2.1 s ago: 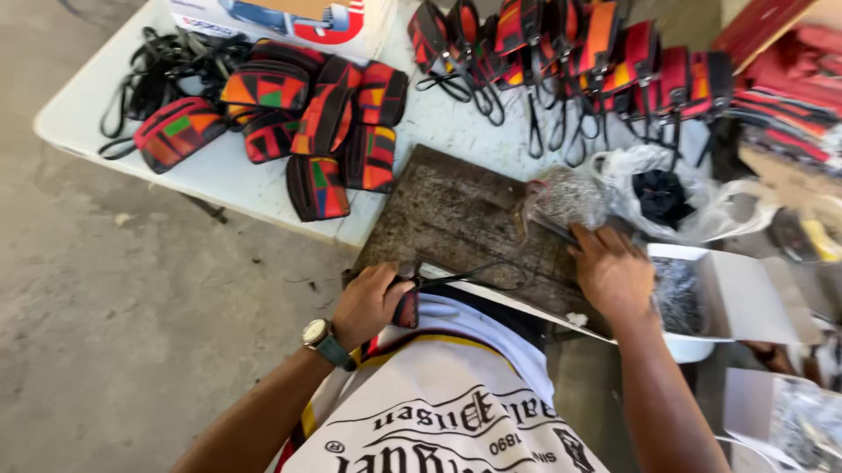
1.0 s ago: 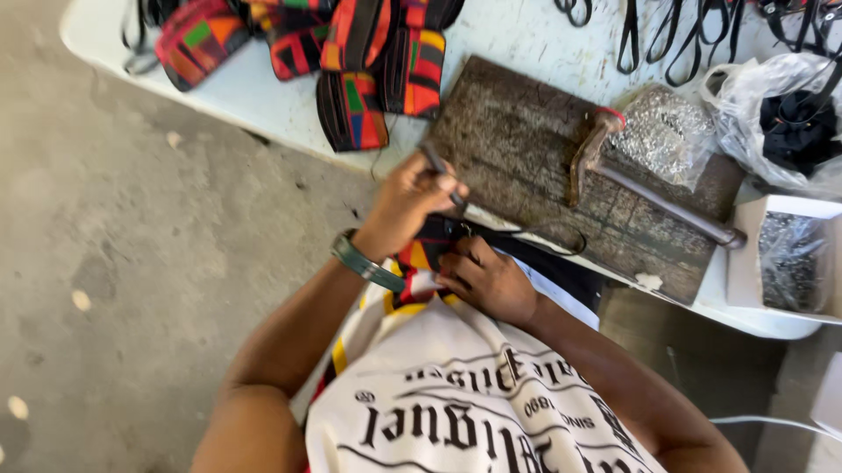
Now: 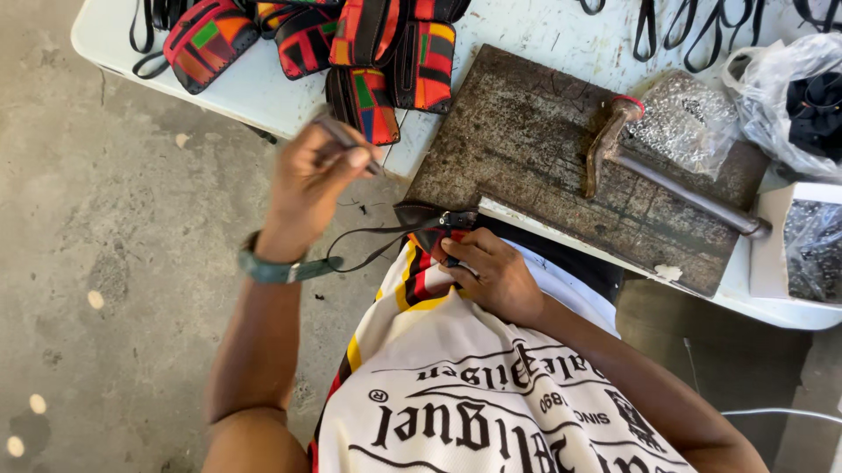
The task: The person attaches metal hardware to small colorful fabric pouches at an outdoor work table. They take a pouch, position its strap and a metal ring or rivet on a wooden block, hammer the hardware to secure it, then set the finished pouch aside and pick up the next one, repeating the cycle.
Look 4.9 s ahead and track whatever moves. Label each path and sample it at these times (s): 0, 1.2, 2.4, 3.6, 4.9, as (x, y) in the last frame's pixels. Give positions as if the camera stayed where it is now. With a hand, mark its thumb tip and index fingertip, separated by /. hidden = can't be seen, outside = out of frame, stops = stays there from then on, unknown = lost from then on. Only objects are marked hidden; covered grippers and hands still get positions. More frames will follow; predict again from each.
colorful patchwork pouch with strap: (432, 230) (459, 239) (464, 229) (622, 205) outside
metal punch rod: (349, 143) hidden hidden (485, 55) (499, 63)
metal-handled hammer: (660, 181) (654, 176) (648, 167) (645, 202) (645, 202)
left hand: (364, 150)/(363, 144) (468, 223)/(465, 212) (465, 211)/(458, 206) (484, 78)/(468, 73) (479, 114)/(475, 101)
right hand: (455, 285)/(448, 272) (627, 171)/(648, 152) (645, 193)/(656, 165) (611, 210)/(626, 113) outside

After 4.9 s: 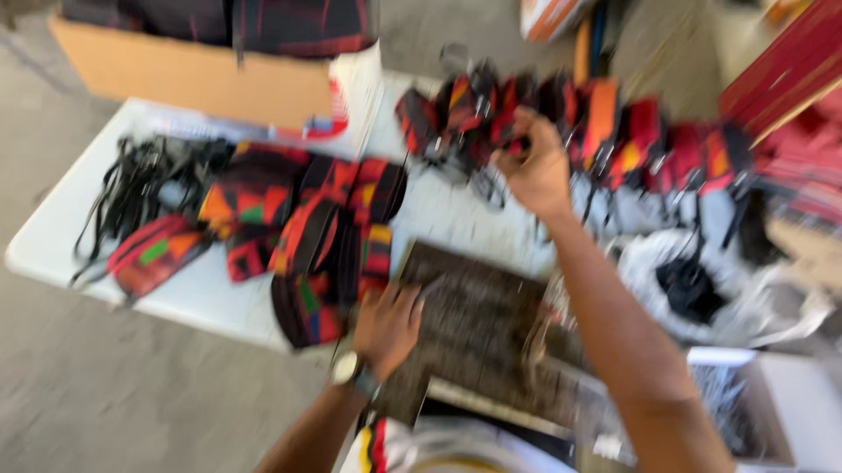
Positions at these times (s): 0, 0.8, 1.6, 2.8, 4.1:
metal punch rod: (428, 288) (405, 294) stops
colorful patchwork zip pouch: (311, 236) (306, 232) (473, 347) (493, 342) (460, 349)
left hand: (420, 303)/(415, 291) (298, 246)/(274, 220) (456, 379)/(469, 325) (509, 318)/(487, 309) (473, 345)/(464, 324)
right hand: (498, 154)/(519, 111) (558, 402)/(562, 381) (571, 296)/(575, 291) (526, 337)/(548, 322) (583, 302)/(588, 295)

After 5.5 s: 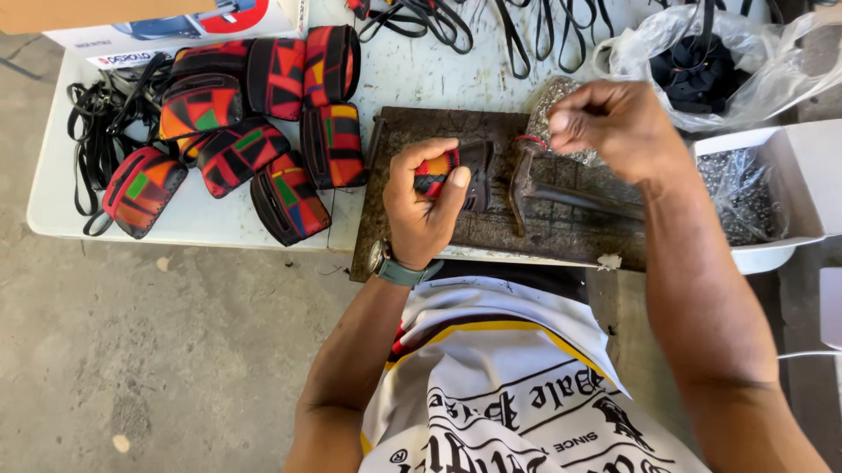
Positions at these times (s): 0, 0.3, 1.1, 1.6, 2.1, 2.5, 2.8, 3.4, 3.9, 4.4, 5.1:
colorful patchwork zip pouch: (451, 175) (461, 175) (482, 182) (485, 158) (435, 83) (453, 105) stops
black wrist strap with metal ring: hidden hidden hidden hidden hidden hidden hidden (405, 44) (399, 64) (492, 106) (496, 216)
left hand: (462, 172)/(440, 148) (471, 175)/(448, 149) (490, 178)/(473, 148) (492, 178)/(462, 137) (421, 178)/(390, 152) (446, 186)/(440, 176) (399, 29)/(393, 18) (399, 77)/(418, 63) (400, 25)/(401, 23) (454, 137)/(458, 131) (514, 192)/(522, 192)
right hand: (556, 121)/(556, 115) (500, 170)/(509, 158) (519, 178)/(549, 150) (510, 180)/(538, 157) (478, 102)/(486, 73) (504, 110)/(506, 82) (529, 111)/(531, 88) (546, 143)/(546, 126) (568, 149)/(568, 135) (553, 119)/(563, 68) (668, 97)/(668, 89)

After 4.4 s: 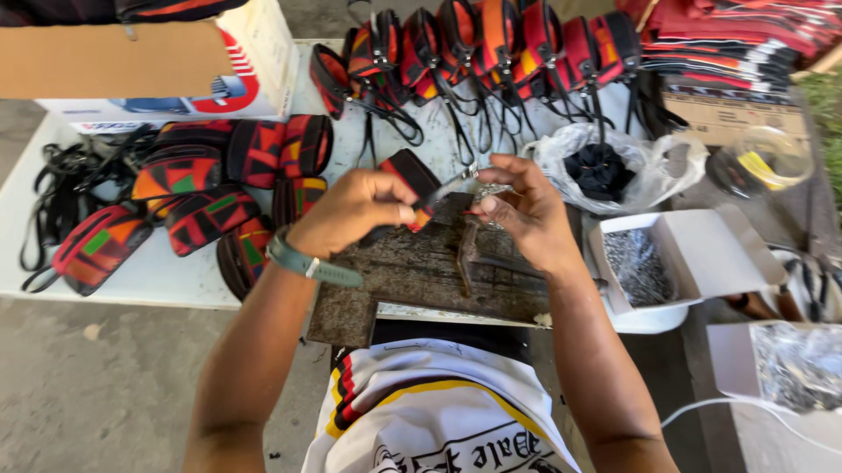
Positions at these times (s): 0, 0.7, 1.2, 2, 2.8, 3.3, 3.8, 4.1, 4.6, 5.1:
black wrist strap with metal ring: (441, 192) (445, 283) (450, 273) (440, 267) (447, 278) (438, 302) (431, 313) (439, 300) (433, 297) (458, 269)
small black leather tab: hidden hidden hidden (556, 173) (489, 242) (497, 278) (507, 286) (499, 298) (490, 274) (494, 271)
left hand: (409, 214)/(412, 210) (460, 262)/(467, 263) (461, 239)/(467, 230) (438, 229)/(439, 226) (453, 246)/(463, 230) (464, 298)/(464, 275) (462, 301)/(466, 280) (456, 311)/(455, 296) (455, 279)/(457, 258) (465, 275)/(464, 254)
right hand: (489, 204)/(494, 167) (575, 193)/(575, 187) (608, 177)/(607, 162) (568, 183)/(560, 172) (480, 251)/(482, 239) (484, 285)/(496, 281) (485, 298)/(498, 292) (479, 310)/(492, 306) (483, 289)/(487, 273) (493, 283)/(498, 278)

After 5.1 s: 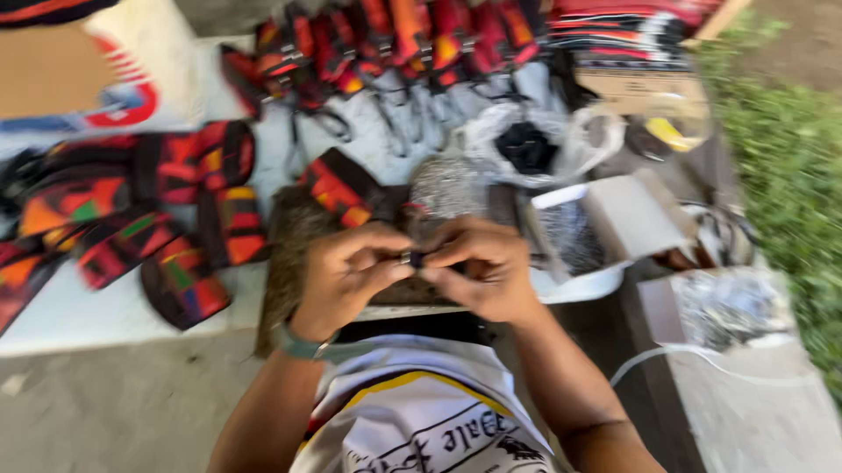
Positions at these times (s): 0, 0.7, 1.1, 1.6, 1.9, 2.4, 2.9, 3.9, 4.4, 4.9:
colorful patchwork zip pouch: (342, 188) (342, 188) (342, 188) (342, 188) (342, 188) (342, 188) (342, 188) (327, 171) (383, 192) (401, 211)
black wrist strap with metal ring: (395, 263) (409, 279) (407, 269) (403, 261) (406, 264) (408, 260) (412, 262) (446, 305) (428, 310) (437, 310)
small black leather tab: (428, 260) (439, 272) (440, 262) (441, 259) (438, 257) (439, 258) (433, 258) (482, 260) (451, 235) (411, 240)
left hand: (402, 268)/(399, 247) (422, 290)/(421, 267) (419, 277)/(417, 256) (421, 273)/(417, 250) (421, 272)/(422, 252) (420, 275)/(420, 245) (424, 272)/(424, 250) (402, 188)/(400, 193) (371, 187)/(350, 206) (396, 239)/(399, 248)
right hand: (429, 273)/(432, 266) (433, 281)/(445, 276) (434, 272)/(439, 262) (442, 276)/(454, 261) (442, 267)/(453, 261) (444, 276)/(457, 245) (441, 274)/(452, 253) (485, 270)/(489, 257) (457, 242)/(457, 232) (422, 249)/(440, 246)

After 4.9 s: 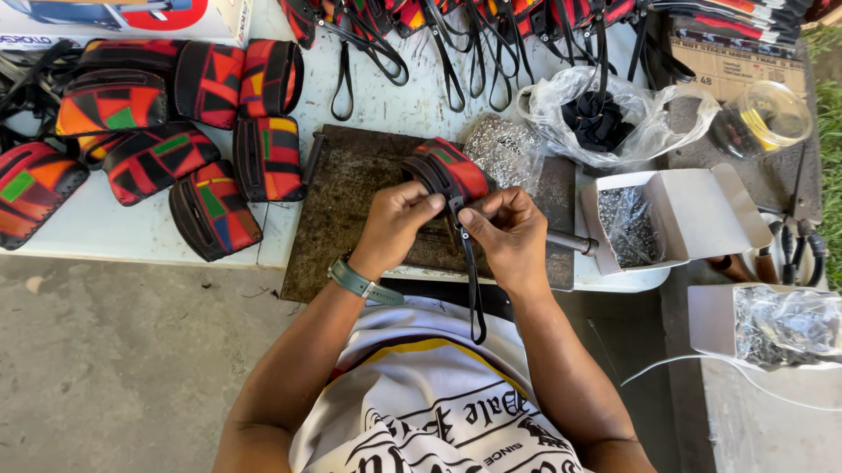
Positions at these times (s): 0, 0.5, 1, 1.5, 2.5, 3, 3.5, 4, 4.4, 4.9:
colorful patchwork zip pouch: (446, 171) (449, 177) (447, 180) (442, 174) (470, 162) (454, 123) (449, 133) (446, 135) (444, 164) (426, 187)
black wrist strap with metal ring: (471, 280) (476, 295) (440, 261) (439, 246) (456, 249) (458, 224) (469, 240) (470, 242) (493, 249) (437, 288)
small black leather tab: (455, 204) (463, 217) (441, 202) (433, 189) (462, 176) (459, 169) (483, 183) (459, 184) (441, 186) (420, 187)
left hand: (439, 200)/(440, 210) (456, 220)/(452, 215) (436, 189)/(446, 182) (423, 176)/(434, 166) (453, 152)/(468, 154) (456, 159)/(464, 147) (478, 188)/(482, 178) (484, 213)/(481, 196) (492, 238)/(492, 220) (397, 175)/(392, 194)
right hand: (466, 214)/(485, 214) (462, 220)/(484, 222) (619, 227)/(625, 221) (636, 216)/(643, 215) (471, 211)/(468, 205) (511, 206)/(522, 201) (489, 193)/(537, 173) (494, 207)/(541, 188) (498, 224)/(517, 180) (456, 213)/(460, 168)

